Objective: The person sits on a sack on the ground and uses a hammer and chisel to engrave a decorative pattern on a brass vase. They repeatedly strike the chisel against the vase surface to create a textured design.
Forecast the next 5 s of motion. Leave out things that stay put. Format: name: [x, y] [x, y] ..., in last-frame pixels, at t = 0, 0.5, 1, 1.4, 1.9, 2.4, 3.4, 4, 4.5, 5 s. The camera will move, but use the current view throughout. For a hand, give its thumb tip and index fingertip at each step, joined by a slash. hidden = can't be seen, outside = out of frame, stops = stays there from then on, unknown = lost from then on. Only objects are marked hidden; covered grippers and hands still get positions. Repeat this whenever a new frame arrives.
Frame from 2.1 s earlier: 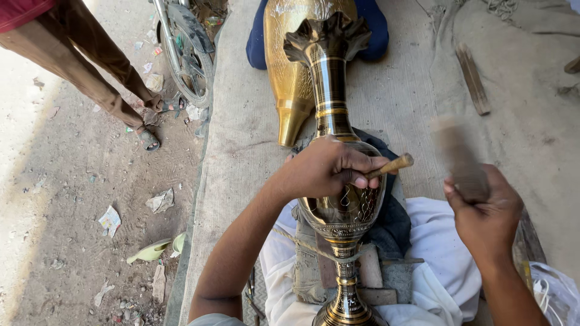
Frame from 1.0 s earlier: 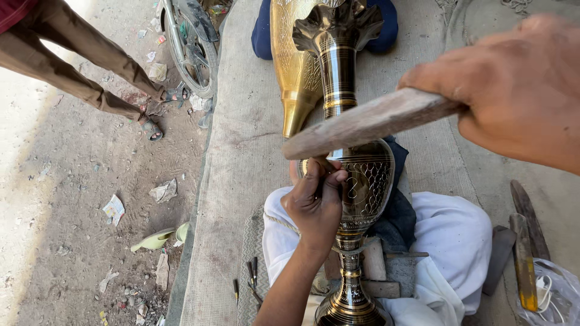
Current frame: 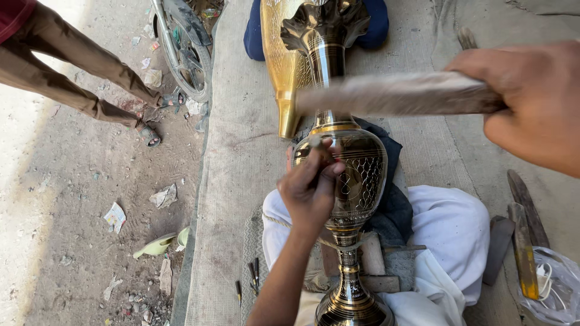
flat wooden mallet stick: [403, 94] [424, 149] [469, 116] [382, 103] [323, 84] [345, 137] [340, 104] [362, 86] [421, 136] [481, 185]
small engraving chisel: [323, 154] [375, 162] [365, 158] [334, 156] [312, 176] [310, 182] [324, 164] [332, 160] [361, 156] [390, 172]
left hand: [338, 163]/[333, 136] [355, 174]/[383, 152] [338, 173]/[368, 147] [329, 171]/[335, 147] [328, 179]/[308, 159] [325, 181]/[301, 164] [335, 168]/[318, 148] [339, 168]/[329, 147] [352, 171]/[367, 144] [359, 180]/[387, 172]
right hand: [483, 108]/[445, 85] [442, 184]/[448, 158] [456, 163]/[461, 144] [457, 119]/[423, 92] [427, 107]/[388, 86] [416, 120]/[370, 95] [422, 113]/[384, 84] [452, 120]/[425, 80] [474, 155]/[459, 130] [457, 201]/[469, 189]

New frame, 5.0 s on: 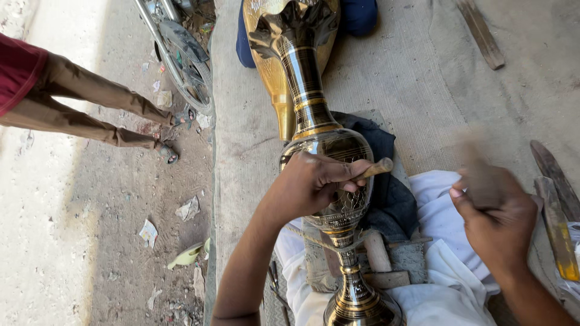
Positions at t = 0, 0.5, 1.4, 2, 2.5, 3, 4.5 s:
flat wooden mallet stick: [478, 169] [528, 192] [444, 191] [400, 139] [339, 54] [330, 40] [378, 66]
small engraving chisel: [370, 171] [381, 179] [359, 192] [301, 135] [301, 130] [298, 149] [315, 134]
left hand: [341, 182]/[366, 171] [345, 189]/[373, 178] [326, 190]/[354, 178] [316, 152]/[290, 122] [313, 149]/[295, 121] [310, 163]/[289, 138] [316, 155]/[309, 126]
right hand: [454, 189]/[465, 175] [450, 204]/[465, 195] [448, 208]/[463, 196] [427, 174]/[428, 140] [403, 75]/[386, 53] [416, 75]/[392, 55] [434, 91]/[410, 68]

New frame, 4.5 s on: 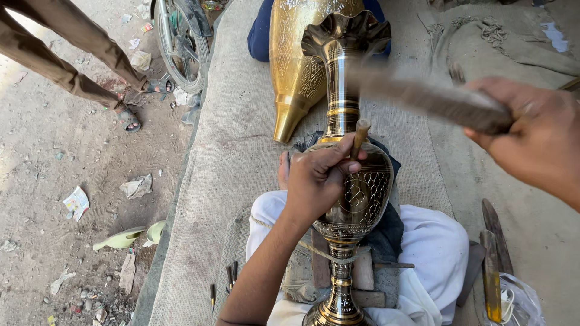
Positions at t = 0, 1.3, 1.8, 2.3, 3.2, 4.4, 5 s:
flat wooden mallet stick: [430, 98] [488, 100] [527, 182] [455, 104] [374, 116] [496, 254] [492, 78]
small engraving chisel: [358, 141] [373, 159] [394, 183] [358, 152] [321, 167] [396, 214] [346, 158]
left hand: [351, 162]/[357, 132] [349, 176]/[371, 149] [357, 186]/[388, 173] [345, 166]/[356, 145] [333, 176]/[319, 155] [360, 205]/[393, 201] [341, 174]/[345, 149]
right hand: [475, 134]/[461, 108] [481, 155]/[479, 130] [456, 203]/[473, 198] [459, 163]/[455, 131] [454, 110]/[408, 88] [457, 223]/[476, 225] [466, 152]/[458, 121]

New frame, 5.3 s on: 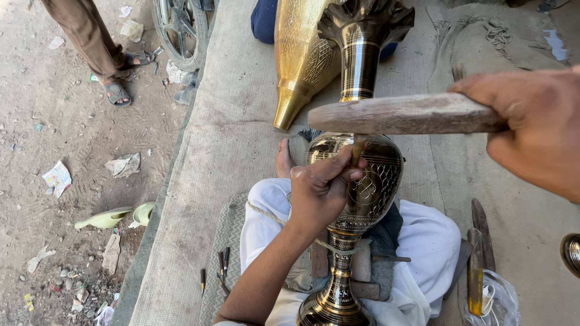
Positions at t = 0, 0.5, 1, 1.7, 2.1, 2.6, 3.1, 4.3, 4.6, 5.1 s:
flat wooden mallet stick: [410, 114] [386, 102] [381, 112] [473, 189] [456, 242] [431, 185] [400, 124] [401, 142] [445, 153] [533, 226]
small engraving chisel: [357, 151] [331, 159] [328, 166] [399, 181] [403, 206] [340, 165] [329, 169] [344, 176] [366, 177] [395, 194]
left hand: [347, 167]/[354, 141] [341, 169]/[333, 147] [344, 176]/[331, 152] [355, 191]/[395, 173] [367, 199]/[402, 199] [349, 179]/[353, 154] [340, 180]/[335, 158] [350, 182]/[347, 166] [350, 186]/[367, 166] [360, 201]/[395, 187]
right hand: [482, 121]/[453, 95] [488, 117]/[444, 87] [464, 118]/[433, 88] [481, 209]/[487, 195] [462, 239]/[477, 237] [461, 215]/[463, 195] [495, 145]/[455, 118] [489, 146]/[455, 121] [496, 167]/[486, 138] [468, 226]/[474, 227]

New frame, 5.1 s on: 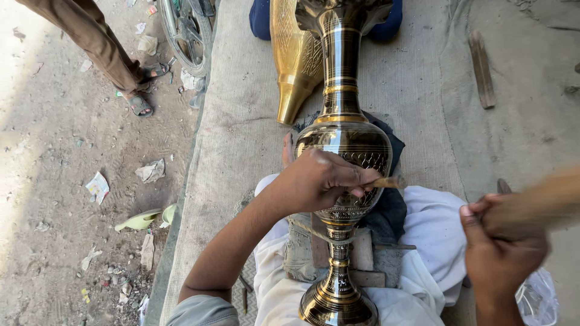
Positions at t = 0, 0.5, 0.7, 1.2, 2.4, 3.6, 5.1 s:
flat wooden mallet stick: [539, 206] [450, 235] [483, 267] [436, 190] [414, 160] [434, 200] [423, 130]
small engraving chisel: [381, 183] [386, 209] [380, 216] [366, 151] [341, 164] [383, 185] [339, 165]
left hand: [347, 192]/[378, 176] [355, 203]/[381, 202] [354, 204]/[377, 205] [359, 178]/[372, 145] [346, 178]/[351, 152] [349, 188]/[388, 176] [347, 172]/[341, 149]
right hand: [470, 211]/[475, 211] [452, 224]/[474, 222] [443, 230]/[464, 226] [409, 224]/[437, 207] [451, 196]/[452, 169] [461, 213]/[473, 211] [475, 146]/[457, 118]

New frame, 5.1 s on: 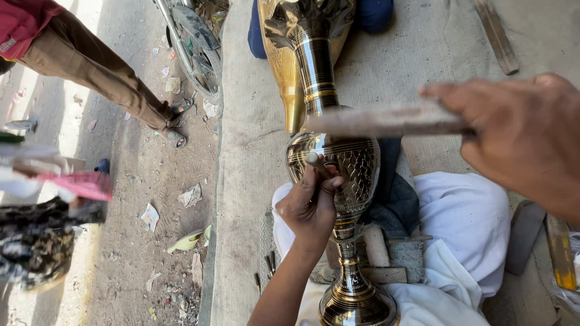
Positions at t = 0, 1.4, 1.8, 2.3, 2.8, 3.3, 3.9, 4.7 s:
flat wooden mallet stick: [394, 120] [511, 148] [517, 89] [398, 116] [343, 83] [413, 131] [492, 128] [380, 102]
small engraving chisel: [321, 168] [388, 160] [352, 155] [324, 165] [324, 165] [347, 159] [387, 149] [328, 153]
left hand: [332, 173]/[318, 154] [361, 172]/[386, 156] [340, 169]/[355, 149] [330, 173]/[321, 152] [333, 170]/[322, 151] [337, 173]/[350, 145] [362, 163]/[385, 145] [330, 165]/[329, 141]
right hand: [448, 127]/[425, 102] [440, 189]/[454, 170] [465, 154]/[467, 135] [471, 125]/[438, 97] [452, 113]/[418, 75] [478, 134]/[465, 106] [440, 175]/[452, 154] [461, 114]/[435, 85]

